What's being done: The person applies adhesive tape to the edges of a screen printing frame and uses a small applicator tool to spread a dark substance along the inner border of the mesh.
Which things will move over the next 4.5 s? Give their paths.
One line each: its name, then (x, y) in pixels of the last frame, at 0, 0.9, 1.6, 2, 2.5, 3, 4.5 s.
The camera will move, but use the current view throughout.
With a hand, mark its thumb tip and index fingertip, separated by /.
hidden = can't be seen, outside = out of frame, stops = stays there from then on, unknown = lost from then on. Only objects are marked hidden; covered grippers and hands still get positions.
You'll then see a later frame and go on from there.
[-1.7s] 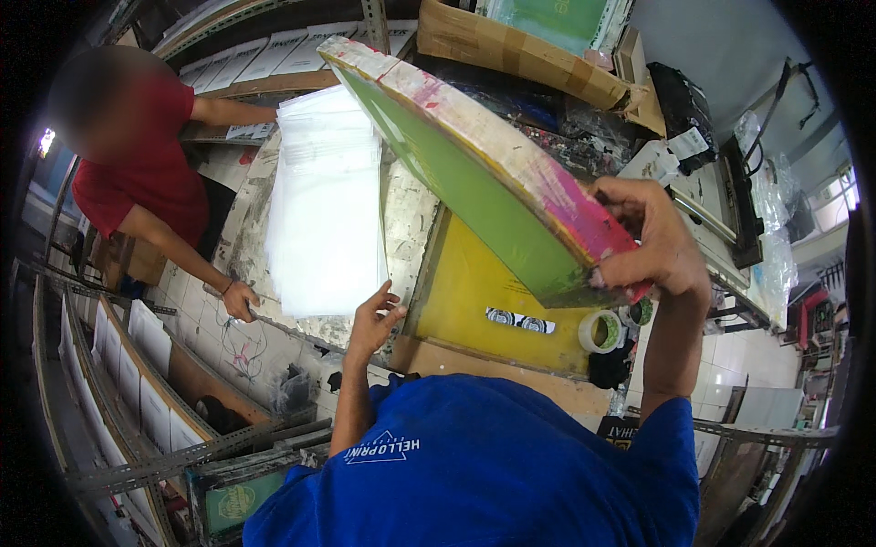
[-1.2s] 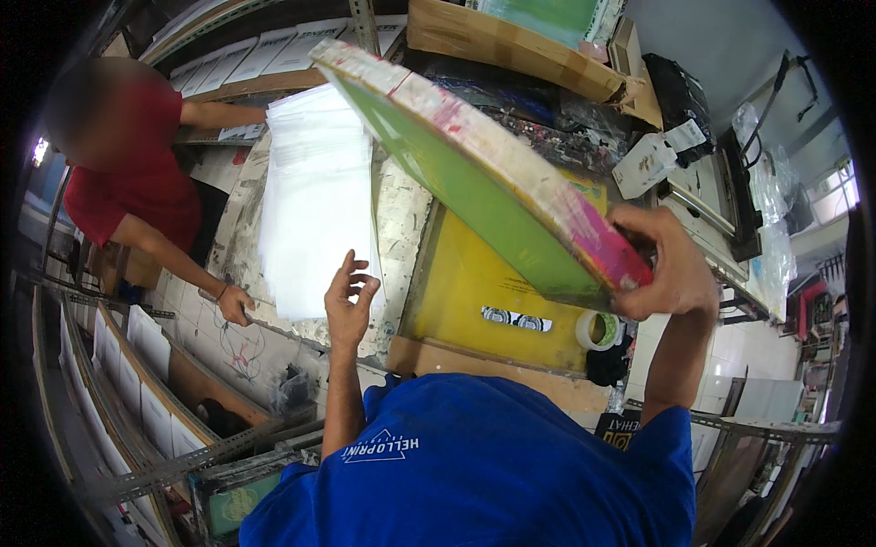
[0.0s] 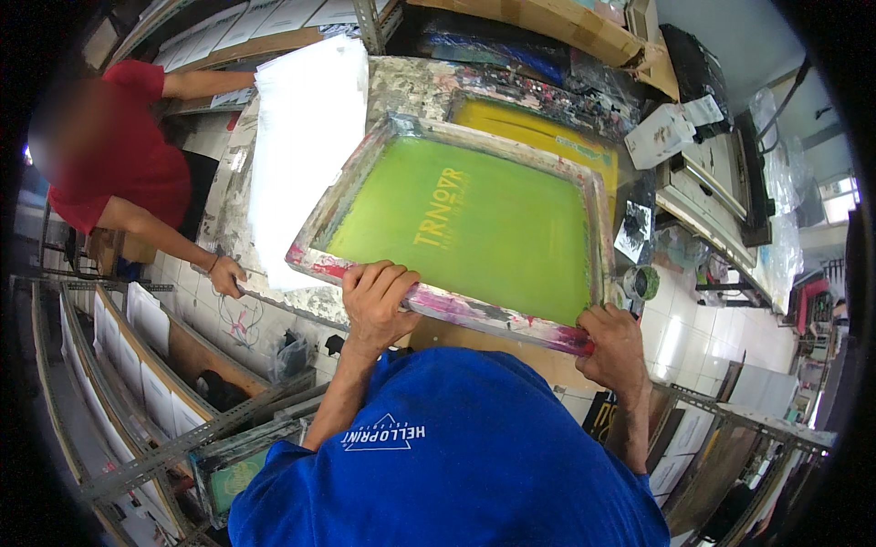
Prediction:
left hand: (415, 298)/(413, 278) (420, 323)/(428, 304) (359, 217)/(359, 205) (361, 184)/(371, 171) (361, 182)/(362, 176) (351, 190)/(351, 184) (409, 301)/(389, 273)
right hand: (589, 353)/(587, 331) (563, 345)/(560, 334) (551, 351)/(566, 330) (552, 355)/(568, 335) (552, 361)/(567, 338) (547, 362)/(562, 337) (546, 354)/(562, 328)

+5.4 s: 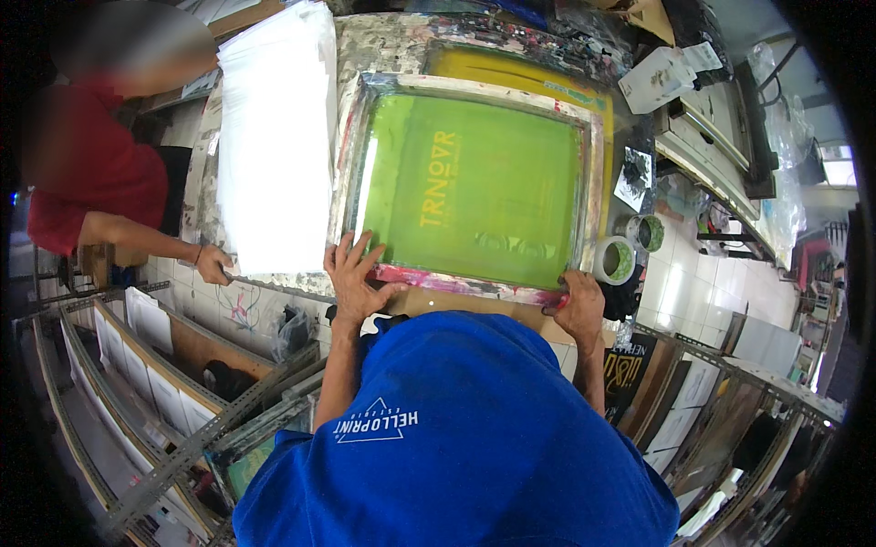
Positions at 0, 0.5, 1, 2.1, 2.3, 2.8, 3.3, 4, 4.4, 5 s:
left hand: (408, 285)/(382, 249) (418, 292)/(400, 262) (352, 223)/(332, 207) (390, 254)/(370, 233) (405, 270)/(377, 238) (400, 283)/(392, 261) (399, 283)/(392, 263) (409, 287)/(389, 261) (405, 283)/(385, 257) (399, 281)/(389, 257)
right hand: (548, 309)/(562, 283) (549, 311)/(562, 282) (550, 311)/(565, 282) (551, 311)/(563, 289) (551, 312)/(564, 289) (551, 311)/(563, 288) (549, 311)/(561, 289) (549, 312)/(566, 292) (547, 310)/(564, 289) (564, 272)/(576, 245)

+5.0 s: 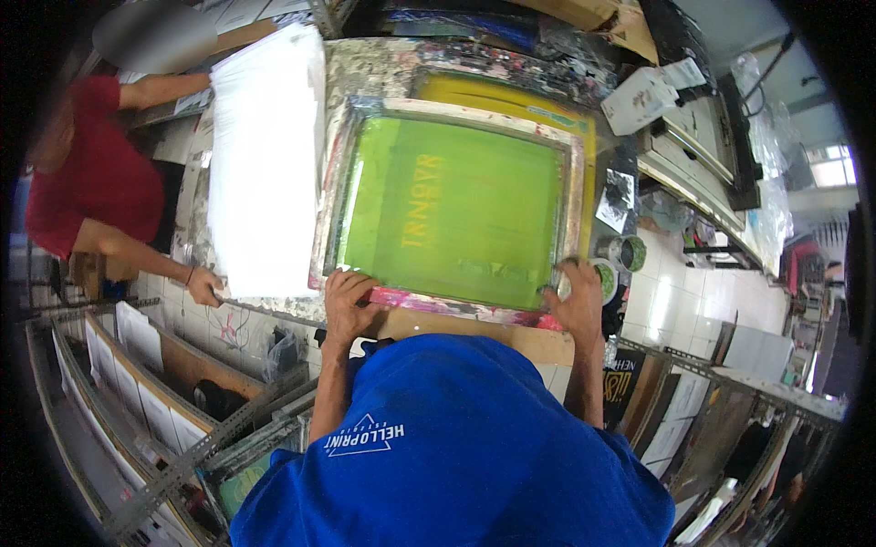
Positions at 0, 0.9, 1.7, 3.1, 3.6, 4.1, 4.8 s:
green mesh screen printing frame: (452, 209) (453, 210) (450, 211) (450, 211) (448, 204) (438, 203) (519, 70)
clear tape roll with green core: (604, 279) (618, 305) (446, 370) hidden hidden hidden hidden
left hand: (386, 305)/(376, 282) (373, 302)/(366, 312) (433, 392)/(418, 359) (446, 307)/(438, 304) (410, 348)/(411, 344) (396, 299)/(381, 261) (414, 273)/(395, 212)
right hand: (547, 295)/(559, 269) (637, 310)/(646, 301) (462, 356)/(463, 340) (525, 349)/(524, 332) (517, 326)/(516, 298) (546, 320)/(546, 292) (669, 69)/(657, 63)

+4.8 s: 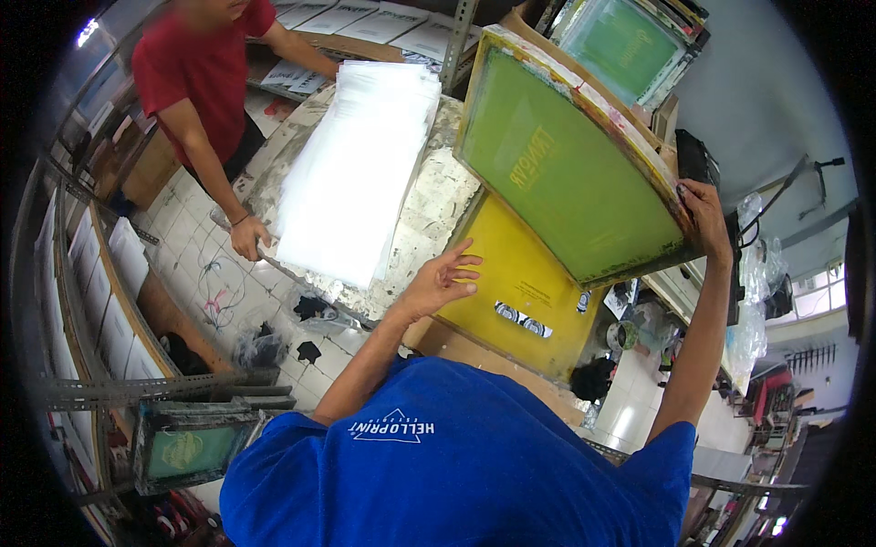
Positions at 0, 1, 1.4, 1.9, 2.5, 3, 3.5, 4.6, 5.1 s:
green mesh screen printing frame: (575, 171) (411, 252) (409, 256) (523, 249) (526, 251) stops
left hand: (472, 288)/(467, 240) (391, 267)/(363, 227) (356, 266)/(346, 218) (458, 236)/(465, 208) (468, 241)/(461, 204) (456, 320)/(442, 259) (452, 319)/(436, 265) stops
right hand: (681, 187)/(674, 183) (472, 278)/(480, 247) (494, 286)/(512, 268) (583, 309)/(600, 302) (585, 306)/(601, 291) (593, 294)/(604, 284) (600, 185)/(618, 187) (597, 183)/(614, 175) (613, 174)/(615, 179)

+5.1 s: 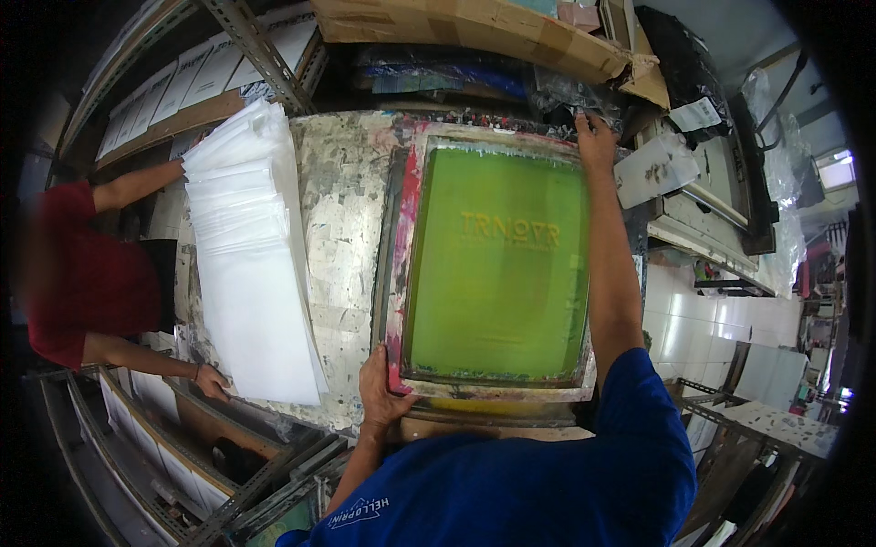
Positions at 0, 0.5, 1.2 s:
right hand: (575, 113)/(582, 116) (585, 104)/(589, 108) (561, 127)/(589, 114)

